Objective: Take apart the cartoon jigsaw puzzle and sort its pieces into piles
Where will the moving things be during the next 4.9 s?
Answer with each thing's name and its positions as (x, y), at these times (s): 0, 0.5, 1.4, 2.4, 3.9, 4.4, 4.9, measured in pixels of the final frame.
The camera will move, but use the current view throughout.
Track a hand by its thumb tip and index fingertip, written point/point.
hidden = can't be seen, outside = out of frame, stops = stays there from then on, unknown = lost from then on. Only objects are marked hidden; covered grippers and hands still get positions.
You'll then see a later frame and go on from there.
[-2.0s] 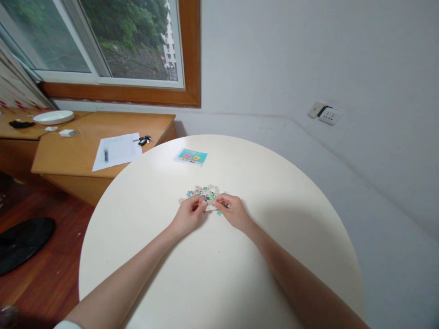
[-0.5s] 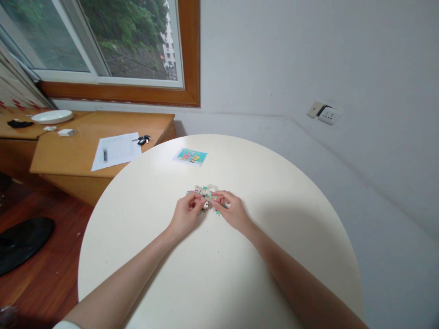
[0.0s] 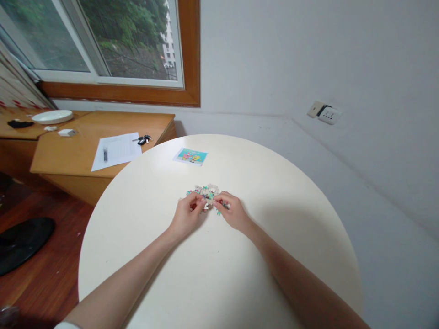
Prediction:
left hand: (207, 201)/(205, 205) (211, 201)/(206, 206) (213, 203)/(211, 207) (200, 195)/(202, 192) (204, 178)/(212, 178) (201, 179)/(210, 177) (200, 192)/(205, 185)
right hand: (214, 202)/(214, 207) (215, 202)/(215, 207) (213, 202)/(213, 209) (219, 196)/(212, 197) (220, 182)/(214, 181) (222, 183)/(207, 174) (220, 196)/(212, 178)

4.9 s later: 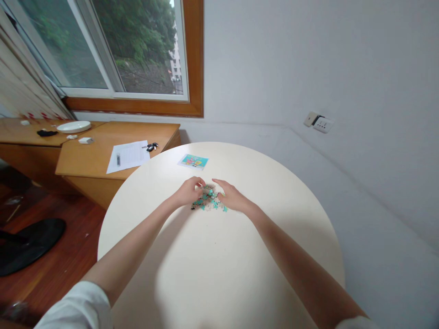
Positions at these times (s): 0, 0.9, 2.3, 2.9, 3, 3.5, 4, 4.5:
left hand: (200, 191)/(205, 186) (206, 188)/(209, 188) (204, 182)/(210, 172) (194, 249)/(201, 218) stops
right hand: (218, 195)/(211, 179) (210, 188)/(209, 188) (213, 182)/(208, 173) (224, 245)/(218, 219) stops

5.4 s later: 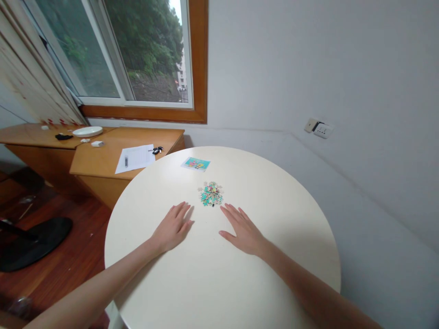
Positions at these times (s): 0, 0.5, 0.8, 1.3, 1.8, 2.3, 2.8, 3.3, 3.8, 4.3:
left hand: (192, 222)/(193, 205) (207, 191)/(207, 182) (205, 191)/(210, 187) (204, 187)/(206, 191) (204, 183)/(203, 191) (203, 184)/(203, 191) (201, 183)/(205, 184) stops
right hand: (221, 232)/(220, 208) (207, 198)/(210, 182) (208, 193)/(207, 187) (210, 188)/(208, 190) (214, 182)/(218, 190) (216, 184)/(212, 188) (217, 185)/(211, 181) (217, 183)/(214, 178) (219, 180)/(218, 177) (218, 184)/(214, 183)

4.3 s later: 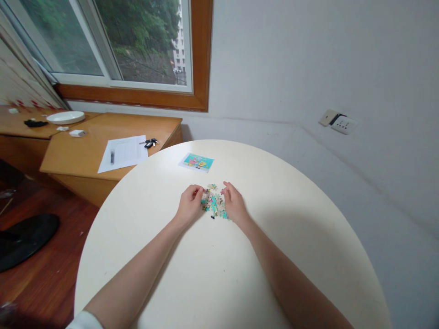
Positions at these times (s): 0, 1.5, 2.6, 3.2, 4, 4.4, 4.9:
pile of jigsaw puzzle pieces: (215, 202) (211, 218) (219, 233) stops
teal jigsaw piece: hidden hidden (234, 189) (224, 198) (228, 193) (228, 193) (219, 196)
pale green jigsaw piece: hidden hidden hidden hidden hidden (224, 207) (209, 198)
left hand: (202, 189)/(205, 193) (201, 192)/(204, 191) (221, 207)/(223, 207) (204, 194)/(206, 194) (227, 222)/(232, 216) (226, 214)/(228, 208) (212, 202)/(214, 197)
right hand: (224, 191)/(219, 188) (211, 201)/(213, 207) (234, 183)/(234, 186) (219, 193)/(220, 198) (227, 187)/(224, 186) (227, 187)/(225, 186) (217, 193)/(217, 191)

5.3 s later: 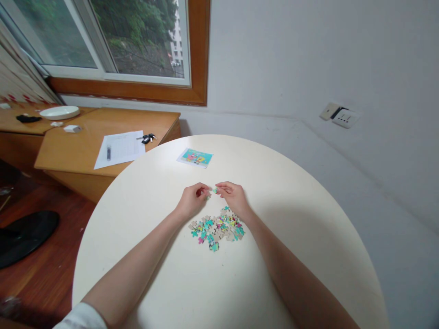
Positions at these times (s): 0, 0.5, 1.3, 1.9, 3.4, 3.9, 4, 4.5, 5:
left hand: (209, 193)/(210, 192) (205, 192)/(206, 191) (201, 191)/(203, 190) (202, 190)/(201, 191) (205, 195)/(209, 191) (207, 197)/(210, 192) (206, 195)/(209, 192) (200, 194)/(209, 191) (206, 194)/(206, 188)

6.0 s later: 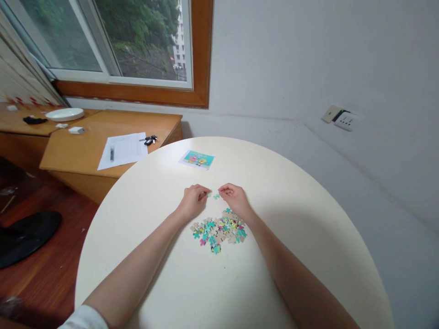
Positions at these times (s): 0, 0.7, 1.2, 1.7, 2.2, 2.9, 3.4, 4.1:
left hand: (204, 196)/(211, 193) (210, 196)/(209, 192) (205, 197)/(211, 194) (205, 197)/(212, 194) (208, 203)/(217, 199) (198, 198)/(207, 195) (195, 204)/(205, 197) (197, 204)/(206, 198)
right hand: (220, 192)/(218, 191) (219, 193)/(218, 192) (219, 192)/(218, 192) (219, 192)/(218, 191) (225, 188)/(225, 186) (230, 203)/(229, 201) (227, 213)/(222, 212) (228, 216)/(226, 213)

